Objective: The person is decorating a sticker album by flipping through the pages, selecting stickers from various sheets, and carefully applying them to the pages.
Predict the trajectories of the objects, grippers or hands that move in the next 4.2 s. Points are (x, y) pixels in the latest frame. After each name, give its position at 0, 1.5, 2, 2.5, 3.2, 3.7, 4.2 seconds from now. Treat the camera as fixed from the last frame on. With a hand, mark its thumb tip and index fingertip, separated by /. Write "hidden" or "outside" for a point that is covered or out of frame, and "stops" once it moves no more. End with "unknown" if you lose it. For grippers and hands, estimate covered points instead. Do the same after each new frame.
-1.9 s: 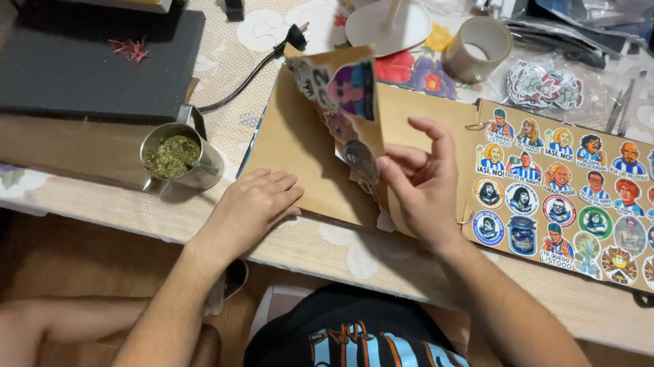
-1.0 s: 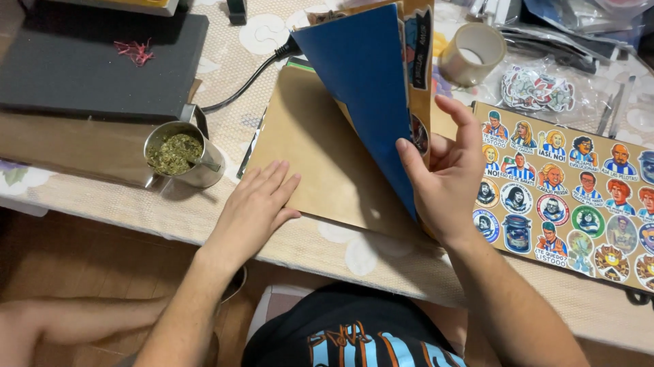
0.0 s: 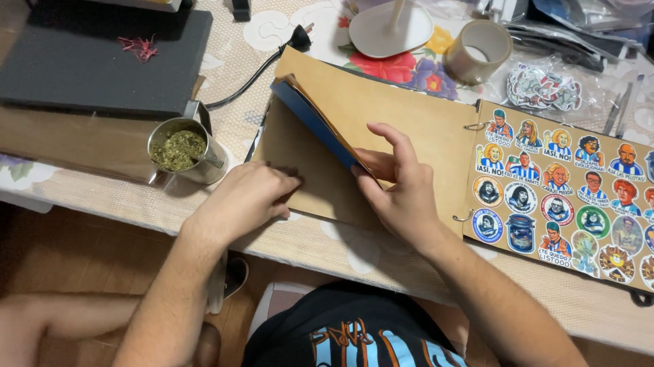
ring-bound sticker album: (470, 171) (479, 173) (472, 173) (457, 170) (455, 171) (413, 162) (413, 162)
left hand: (289, 215)/(293, 195) (457, 212)/(472, 157) (465, 213)/(452, 206) (446, 207)/(435, 207) (450, 208)/(433, 209) (436, 244)/(431, 224) (233, 167)/(133, 135)
right hand: (358, 173)/(369, 127) outside outside (639, 250)/outside (462, 113)/(484, 72) (477, 124)/(515, 75) (411, 180)/(439, 135)

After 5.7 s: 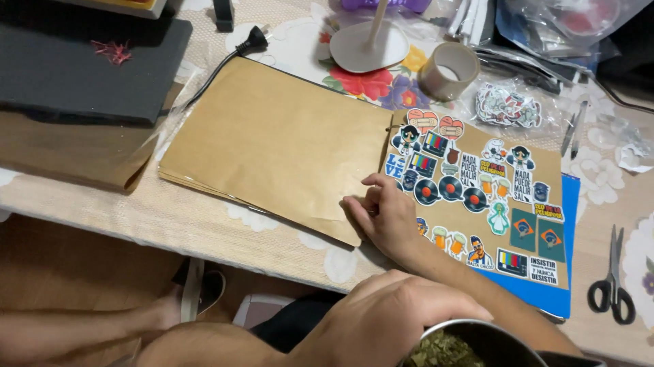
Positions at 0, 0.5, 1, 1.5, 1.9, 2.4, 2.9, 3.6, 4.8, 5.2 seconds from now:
metal mate cup: (472, 349) (490, 358) (487, 352) (449, 325) (259, 256) (137, 196) (154, 195) stops
left hand: outside/(482, 312) outside/(516, 333) outside/(509, 325) (440, 348)/(461, 291) (297, 301)/(248, 210) (171, 199)/(105, 178) (255, 268)/(218, 243) (451, 234)/(445, 233) (408, 171)/(404, 110) (385, 153)/(400, 100)
right hand: (348, 200)/(368, 184) (348, 205)/(374, 175) (383, 192)/(403, 172) (392, 188)/(414, 167) (396, 187)/(420, 165) (413, 180)/(413, 175) (443, 206)/(435, 210) (454, 242)/(444, 236) (532, 196)/(542, 170) (457, 217)/(475, 168)

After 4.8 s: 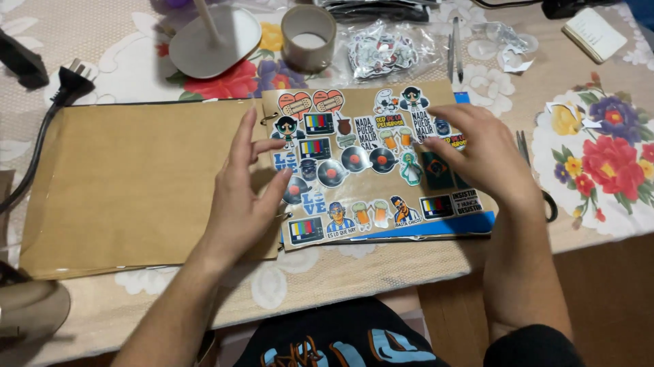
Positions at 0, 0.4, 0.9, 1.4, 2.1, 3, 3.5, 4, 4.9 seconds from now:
small dark blue jar sticker: (309, 169) (309, 169) (309, 169) (309, 169) (309, 169) (309, 169) (309, 169) (309, 173) (297, 160)
left hand: (287, 171)/(251, 109) (273, 153)/(255, 95) (297, 176)/(271, 103) (298, 177)/(272, 106) (304, 181)/(269, 104) (304, 180)/(274, 108) (304, 181)/(273, 108) (303, 182)/(271, 107) (301, 198)/(263, 107)
right hand: (424, 141)/(427, 110) (367, 189)/(369, 131) (378, 153)/(369, 114) (355, 132)/(358, 122) (326, 159)/(330, 142) (329, 150)/(336, 150) (328, 140)/(335, 140) (312, 167)/(314, 156) (300, 161)/(299, 156)

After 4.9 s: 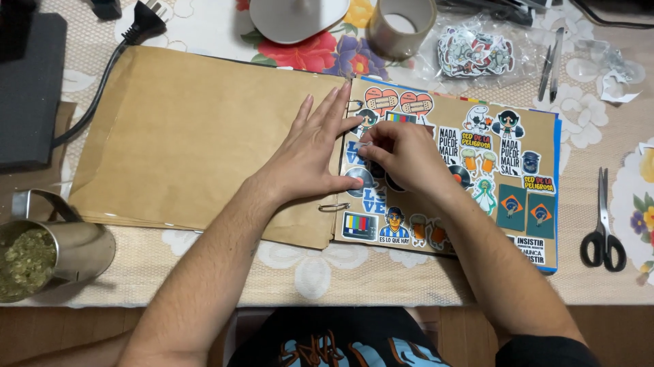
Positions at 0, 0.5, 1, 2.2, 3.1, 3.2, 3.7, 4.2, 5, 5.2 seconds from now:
small dark blue jar sticker: (367, 151) (364, 145) (365, 145) (377, 166) (375, 157) stops
vinyl record sticker: (396, 180) (396, 180) (396, 180) (396, 180) (396, 180) (396, 180) (399, 175) (398, 178) (399, 163) (398, 163)
left hand: (362, 192)/(348, 88) (362, 190)/(347, 87) (362, 191)/(348, 87) (362, 188)/(359, 95) (364, 190)/(360, 97) (366, 181)/(358, 97) (380, 199)/(378, 107) (372, 196)/(377, 111) stops
right hand: (366, 152)/(365, 146) (362, 145)/(365, 141) (361, 145)/(363, 144) (383, 162)/(385, 159) (377, 153)/(385, 134) (378, 151)/(389, 132) (401, 174)/(411, 157) (403, 174)/(406, 171) (404, 162)/(409, 156) (399, 163)/(410, 149)

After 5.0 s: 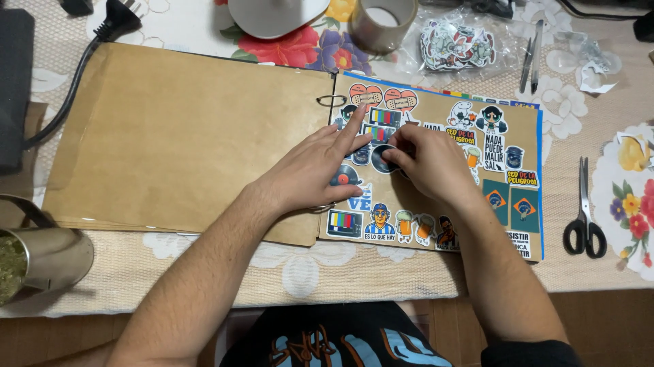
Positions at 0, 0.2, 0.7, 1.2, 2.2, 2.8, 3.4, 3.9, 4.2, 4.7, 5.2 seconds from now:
"Nada puede malir sal" sticker: (431, 133) (431, 133) (431, 133) (431, 133) (431, 133) (431, 133) (439, 141) (435, 131) (427, 113) stops
left hand: (358, 193)/(361, 104) (357, 192)/(361, 105) (372, 169)/(358, 85) (389, 168)/(399, 77) stops
right hand: (391, 157)/(396, 151) (385, 158)/(396, 143) (419, 129)/(428, 114) (413, 128)/(416, 117) (408, 129)/(411, 126) (454, 101)/(461, 90) (433, 135)/(439, 128) (433, 124)/(437, 121) (422, 102)/(426, 98) (422, 103)/(425, 97) (422, 117)/(433, 99)

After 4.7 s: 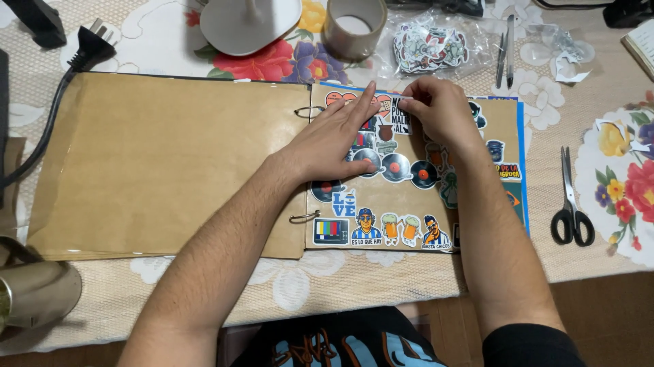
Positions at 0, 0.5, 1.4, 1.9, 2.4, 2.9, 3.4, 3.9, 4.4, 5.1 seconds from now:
white cartoon character sticker: hidden hidden (439, 116) (442, 113) (430, 109) (428, 107) (419, 109) (426, 110) stops
Powerpuff girl sticker: (476, 114) hidden hidden hidden hidden hidden hidden (468, 114) (467, 113) (450, 107)
left hand: (374, 172)/(373, 85) (373, 172)/(374, 86) (420, 168)/(427, 86) (418, 165)/(430, 82) (416, 164)/(419, 69) (405, 137)/(418, 67) (407, 138)/(419, 73) (403, 139)/(426, 85) (407, 142)/(424, 85) (407, 144)/(424, 85)
right hand: (401, 105)/(404, 99) (402, 119)/(412, 101) (441, 114)/(451, 104) (441, 114)/(441, 108) (429, 110)/(433, 102) (428, 106)/(431, 97) (418, 109)/(431, 89) (469, 124)/(477, 109) (467, 116)/(470, 111) (447, 108)/(451, 103)

